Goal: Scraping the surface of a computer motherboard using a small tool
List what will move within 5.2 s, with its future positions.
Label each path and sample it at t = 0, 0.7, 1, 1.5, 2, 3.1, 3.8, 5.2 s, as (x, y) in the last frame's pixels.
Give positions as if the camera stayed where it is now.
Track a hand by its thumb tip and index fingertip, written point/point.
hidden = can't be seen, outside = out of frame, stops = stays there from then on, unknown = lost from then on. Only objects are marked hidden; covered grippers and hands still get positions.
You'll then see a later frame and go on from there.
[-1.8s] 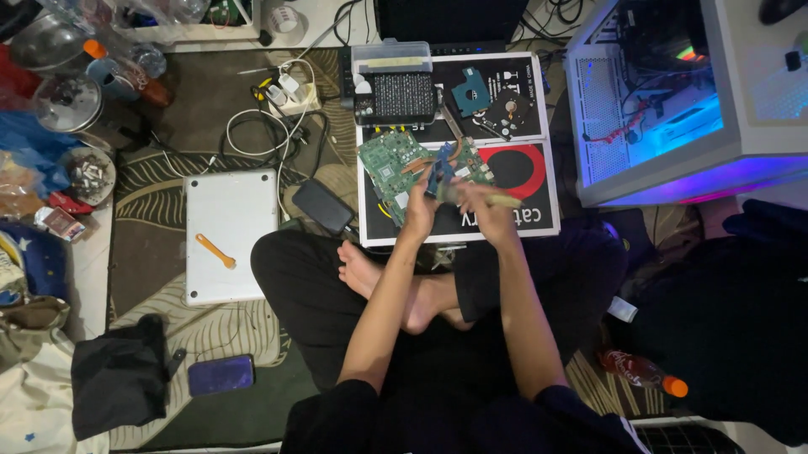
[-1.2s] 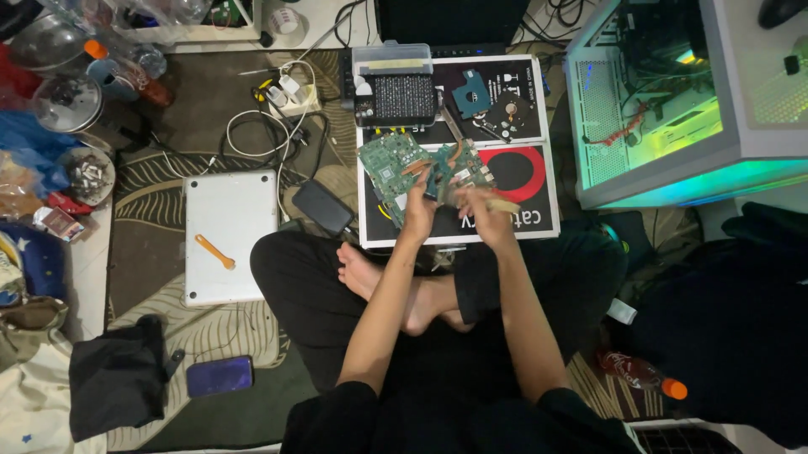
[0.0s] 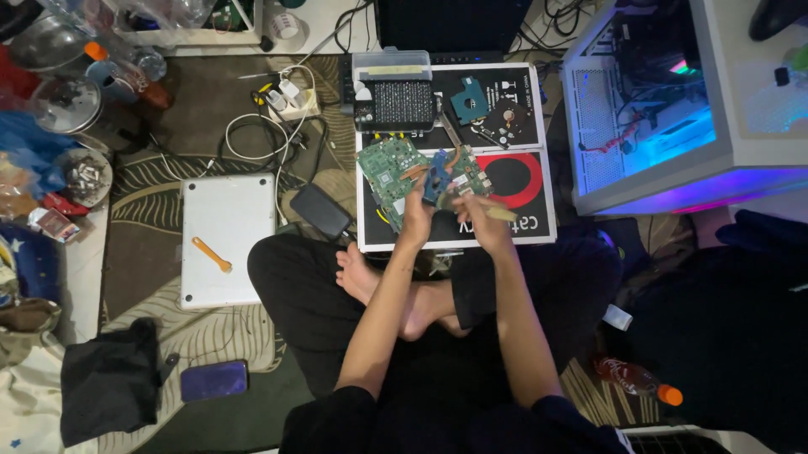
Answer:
small blue circuit board: (437, 179) (442, 184) (446, 185) (445, 196) (446, 194) (449, 198) (450, 194) (455, 180)
left hand: (423, 182)/(433, 163) (426, 188)/(434, 174) (442, 185)/(447, 173) (440, 186)/(460, 174) (438, 179)/(444, 190) (439, 199)/(447, 177) (441, 197)/(455, 175) (450, 176)/(453, 177)
right hand: (466, 198)/(454, 202) (477, 192)/(460, 200) (487, 185)/(468, 191) (471, 193)/(455, 194) (484, 187)/(465, 192) (488, 193)/(471, 191) (478, 203)/(463, 201) (479, 188)/(461, 184)

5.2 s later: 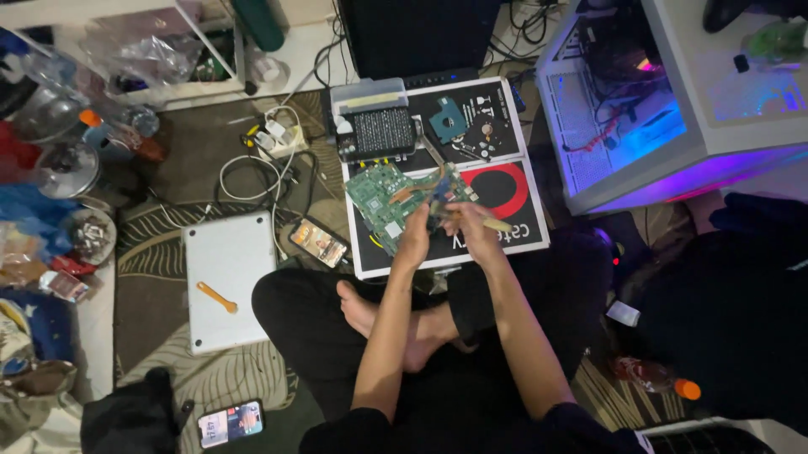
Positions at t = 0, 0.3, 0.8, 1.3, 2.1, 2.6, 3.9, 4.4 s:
left hand: (434, 198)/(438, 197) (432, 195)/(434, 199) (422, 202)/(431, 182) (421, 208)/(431, 198) (419, 213)/(431, 198) (418, 210)/(433, 198) stops

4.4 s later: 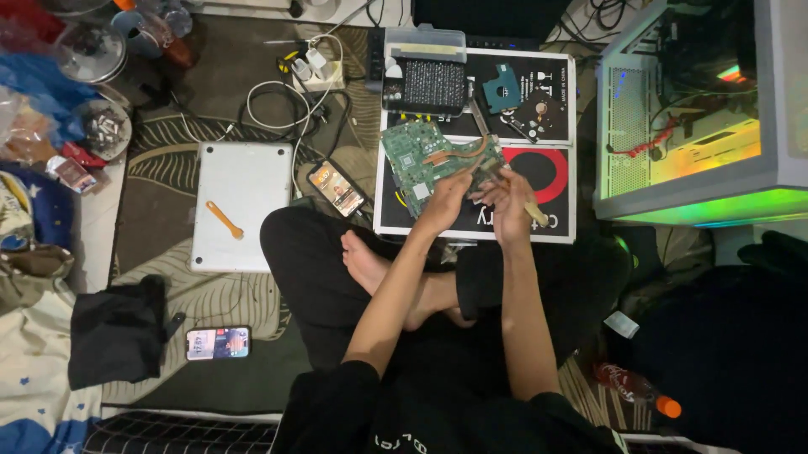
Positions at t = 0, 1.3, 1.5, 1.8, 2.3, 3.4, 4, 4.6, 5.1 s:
small wooden-handled brush: (518, 197) (513, 193) (521, 190) (517, 197) (703, 335) (598, 380) (531, 166) (515, 179) (521, 176)
small blue circuit board: (478, 178) (481, 167) (482, 168) (482, 178) (480, 167) (473, 176) (471, 172) (478, 156) (479, 157)
left hand: (468, 174)/(484, 167) (465, 166)/(479, 153) (467, 166)/(480, 152) (471, 168)/(486, 157) (470, 160)/(488, 149) (464, 167)/(486, 158) (461, 159)/(477, 140) (465, 155)/(479, 138) (466, 154)/(479, 140)
right hand: (519, 178)/(502, 170) (507, 174)/(487, 176) (517, 174)/(498, 165) (516, 173)/(495, 170) (673, 285)/(695, 292) (588, 448)/outside (532, 142)/(505, 139) (514, 157)/(491, 159) (519, 154)/(490, 156)

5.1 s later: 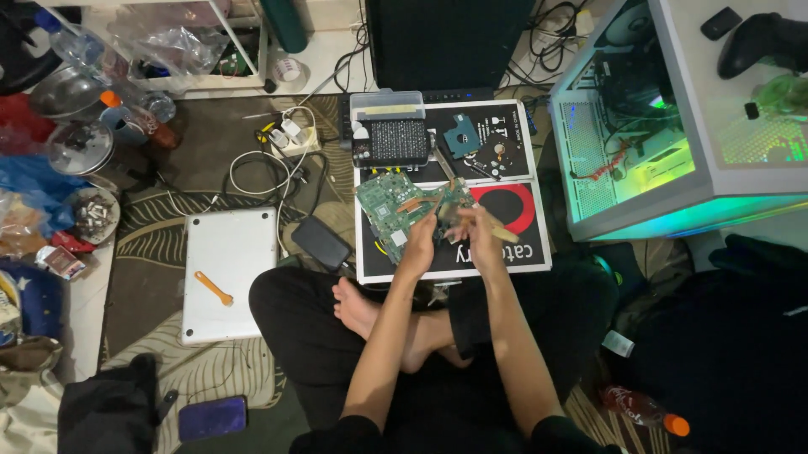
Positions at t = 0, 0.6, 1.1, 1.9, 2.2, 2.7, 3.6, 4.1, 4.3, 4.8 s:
left hand: (432, 214)/(443, 199) (431, 220)/(445, 204) (431, 220)/(446, 205) (433, 219)/(446, 205) (431, 218)/(445, 205) (431, 220)/(446, 208) (433, 219)/(444, 207) (433, 222)/(449, 216) stops

